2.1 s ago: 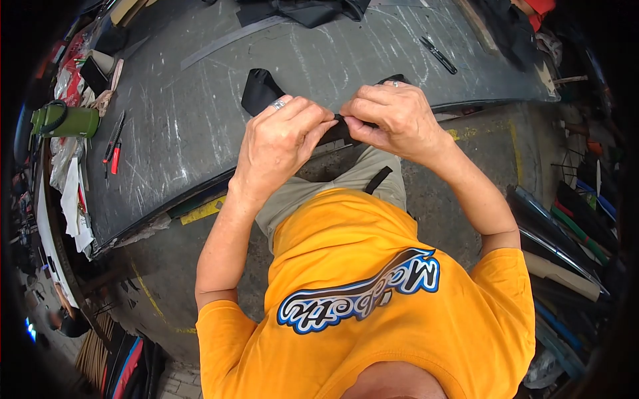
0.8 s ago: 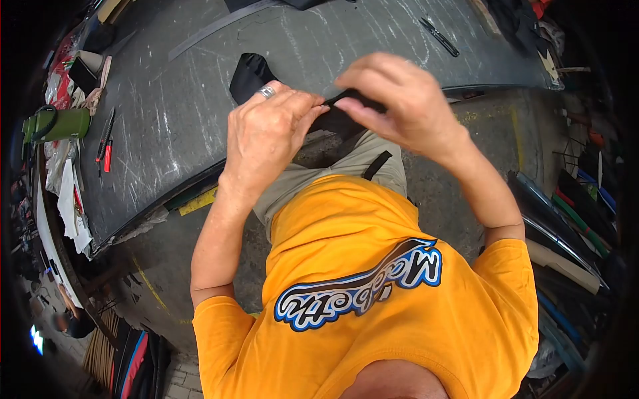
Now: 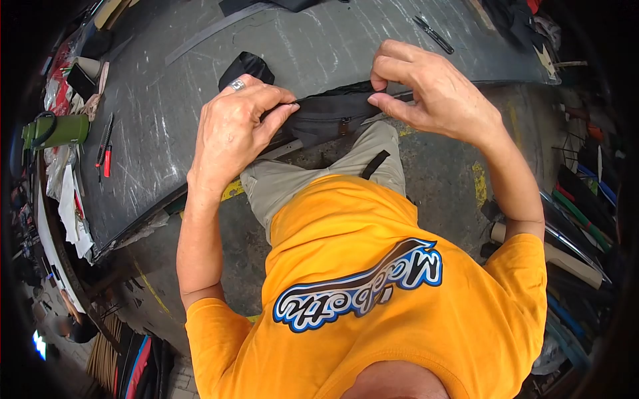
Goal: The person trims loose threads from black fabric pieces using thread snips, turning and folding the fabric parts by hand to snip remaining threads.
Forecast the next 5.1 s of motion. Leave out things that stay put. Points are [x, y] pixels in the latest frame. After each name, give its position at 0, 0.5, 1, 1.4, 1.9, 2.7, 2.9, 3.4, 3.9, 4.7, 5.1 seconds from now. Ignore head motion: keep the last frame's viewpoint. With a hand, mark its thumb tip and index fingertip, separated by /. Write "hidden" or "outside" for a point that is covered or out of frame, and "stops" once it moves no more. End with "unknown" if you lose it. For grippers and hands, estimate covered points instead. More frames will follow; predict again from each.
black fabric piece with zipper and strap: [324, 115] [326, 128] [322, 126] [326, 133] [320, 127] [308, 128] [312, 131] stops
black thread snips: [434, 35] [434, 35] [434, 35] [434, 35] [413, 44] [374, 62] [355, 86] [345, 89] [344, 91] [440, 36] [439, 36]
left hand: [291, 108]/[286, 100] [292, 117]/[286, 107] [283, 117]/[279, 106] [333, 89]/[327, 70] [341, 91]/[337, 89] [326, 86]/[327, 84] [329, 91]/[328, 88] [331, 93]/[330, 88] [330, 93]/[328, 90] [330, 104]/[323, 72] [325, 103]/[323, 78]
right hand: [382, 97]/[391, 84] [383, 104]/[391, 98] [379, 93]/[384, 82] [359, 98]/[381, 92] [404, 51]/[408, 42] [384, 73]/[369, 66] [362, 94]/[355, 108] [351, 97]/[359, 111] [348, 98]/[356, 113] [438, 37]/[447, 26] [425, 41]/[423, 25]

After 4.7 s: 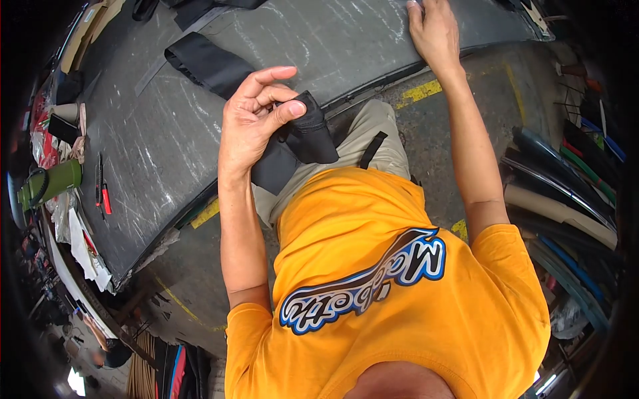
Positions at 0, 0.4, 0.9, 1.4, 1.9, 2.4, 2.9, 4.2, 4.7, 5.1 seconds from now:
black fabric piece with zipper and strap: [298, 135] [296, 136] [249, 139] [271, 143] [278, 133] [279, 131] [278, 131] [239, 113] [213, 116] [212, 112]
left hand: [305, 106]/[291, 71] [299, 106]/[292, 78] [201, 130]/[218, 106] [257, 115]/[254, 95] [268, 113]/[263, 104] [262, 117]/[257, 107] [258, 117]/[252, 109] [185, 147]/[176, 144] [180, 119]/[177, 110] [337, 90]/[335, 74]
right hand: [417, 5]/outside [401, 12]/outside [296, 102]/[286, 93] [284, 103]/[288, 85] [290, 108]/[291, 88] [289, 110]/[286, 93] [284, 113]/[282, 93] [357, 57]/[359, 47] [342, 90]/[345, 88] [343, 87]/[345, 85]

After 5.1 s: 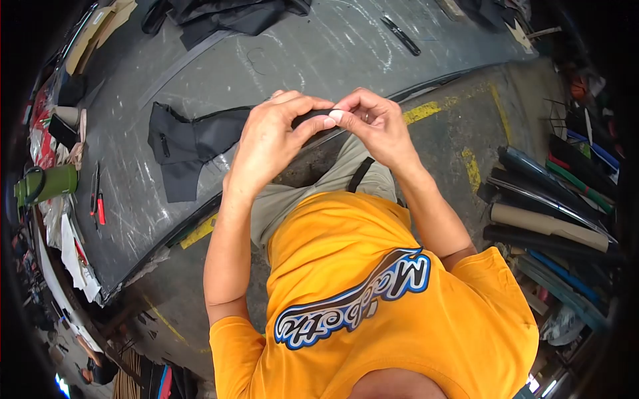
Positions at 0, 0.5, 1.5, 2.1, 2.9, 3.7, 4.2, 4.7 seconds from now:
black fabric piece with zipper and strap: [215, 133] [214, 112] [216, 106] [213, 107] [217, 103] [270, 41] [387, 50] [374, 62]
black thread snips: [401, 36] [403, 37] [319, 117] [313, 117] [381, 41] [402, 40] stops
left hand: [330, 118]/[328, 103] [309, 123]/[305, 116] [301, 124]/[300, 117] [300, 123]/[298, 118] [305, 122]/[303, 112] outside outside outside
right hand: [335, 115]/[337, 113] [403, 43]/[408, 32] [327, 124]/[331, 126] [321, 127]/[330, 130] [371, 45]/[377, 29] outside unknown

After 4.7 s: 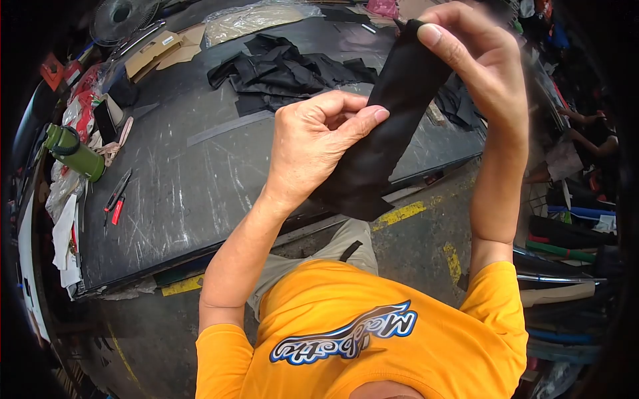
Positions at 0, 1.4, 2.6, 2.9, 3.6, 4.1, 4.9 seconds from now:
black fabric piece with zipper and strap: [374, 150] [370, 135] [384, 172] [368, 176] [355, 187] [342, 202] [346, 200]
black thread snips: [392, 143] [392, 143] [392, 143] [392, 143] [392, 143] [382, 144] [357, 179]
left hand: [378, 114]/[371, 107] [356, 125]/[352, 118] [387, 148]/[382, 135] [366, 148]/[365, 141] [352, 161]/[351, 157] [348, 176]/[343, 173] [350, 178]/[346, 175]
right hand: [426, 32]/[424, 30] [395, 46]/[385, 33] [376, 190]/[380, 185] [363, 192]/[373, 189] [352, 199]/[364, 197] [387, 147]/[390, 139] [369, 185]/[366, 186]

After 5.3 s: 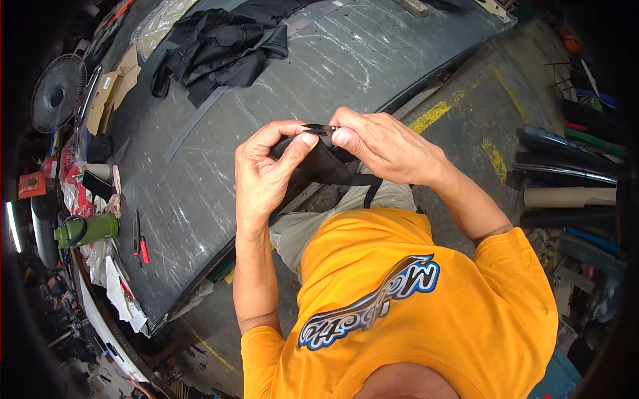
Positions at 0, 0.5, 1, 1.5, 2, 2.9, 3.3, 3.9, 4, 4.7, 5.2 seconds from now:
black fabric piece with zipper and strap: [321, 165] [322, 166] [317, 161] [315, 110] outside hidden hidden hidden hidden hidden hidden
black thread snips: [326, 130] [330, 122] [349, 69] [349, 69] [349, 69] [349, 69] [345, 68] [366, 50] [369, 48] [381, 43] [309, 118]
black fabric piece with zipper and strap: hidden hidden hidden hidden hidden hidden [221, 51] [233, 48] [232, 46] [234, 58] [266, 121]
left hand: [311, 139]/[306, 133] [311, 139]/[306, 133] [304, 138]/[301, 129] [240, 159]/[242, 150] [248, 166]/[248, 161] [255, 162]/[253, 161] [246, 70]/[226, 60] [206, 48]/[196, 53] [205, 44]/[196, 51] [240, 86]/[226, 75] [272, 155]/[245, 137]
right hand: [335, 135]/[341, 134] [336, 123]/[343, 126] [326, 140]/[311, 118] [283, 48]/[295, 50] outside [409, 33]/[409, 32] [353, 68]/[353, 54] [366, 53]/[374, 48] [372, 51]/[378, 43] [383, 50]/[383, 36] [307, 127]/[300, 113]

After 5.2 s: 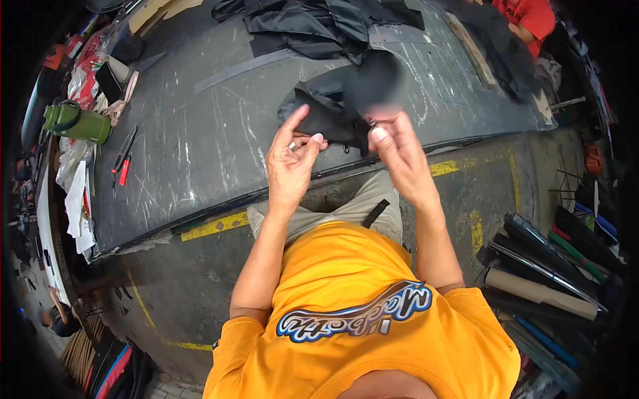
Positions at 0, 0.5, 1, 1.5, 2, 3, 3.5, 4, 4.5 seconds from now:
black thread snips: [372, 124] [369, 149] [368, 144] [384, 157] [458, 92] stops
black fabric piece with zipper and strap: [334, 105] [344, 109] [342, 108] [357, 119] [374, 124] [378, 134] [415, 75] [447, 97] [433, 109]
left hand: [320, 138]/[303, 108] [322, 143]/[306, 117] [322, 142]/[307, 124] [320, 139]/[302, 118] [320, 133]/[301, 110] [318, 139]/[335, 120] [382, 104]/[332, 54] [399, 129]/[372, 89] [286, 127]/[302, 139]
right hand: [374, 131]/[371, 115] [378, 150]/[364, 151] [375, 142]/[358, 144] [405, 153]/[385, 150] [453, 96]/[464, 88] [407, 161]/[416, 150] [456, 78]/[448, 77] [505, 98]/[484, 101] [510, 108]/[478, 87]

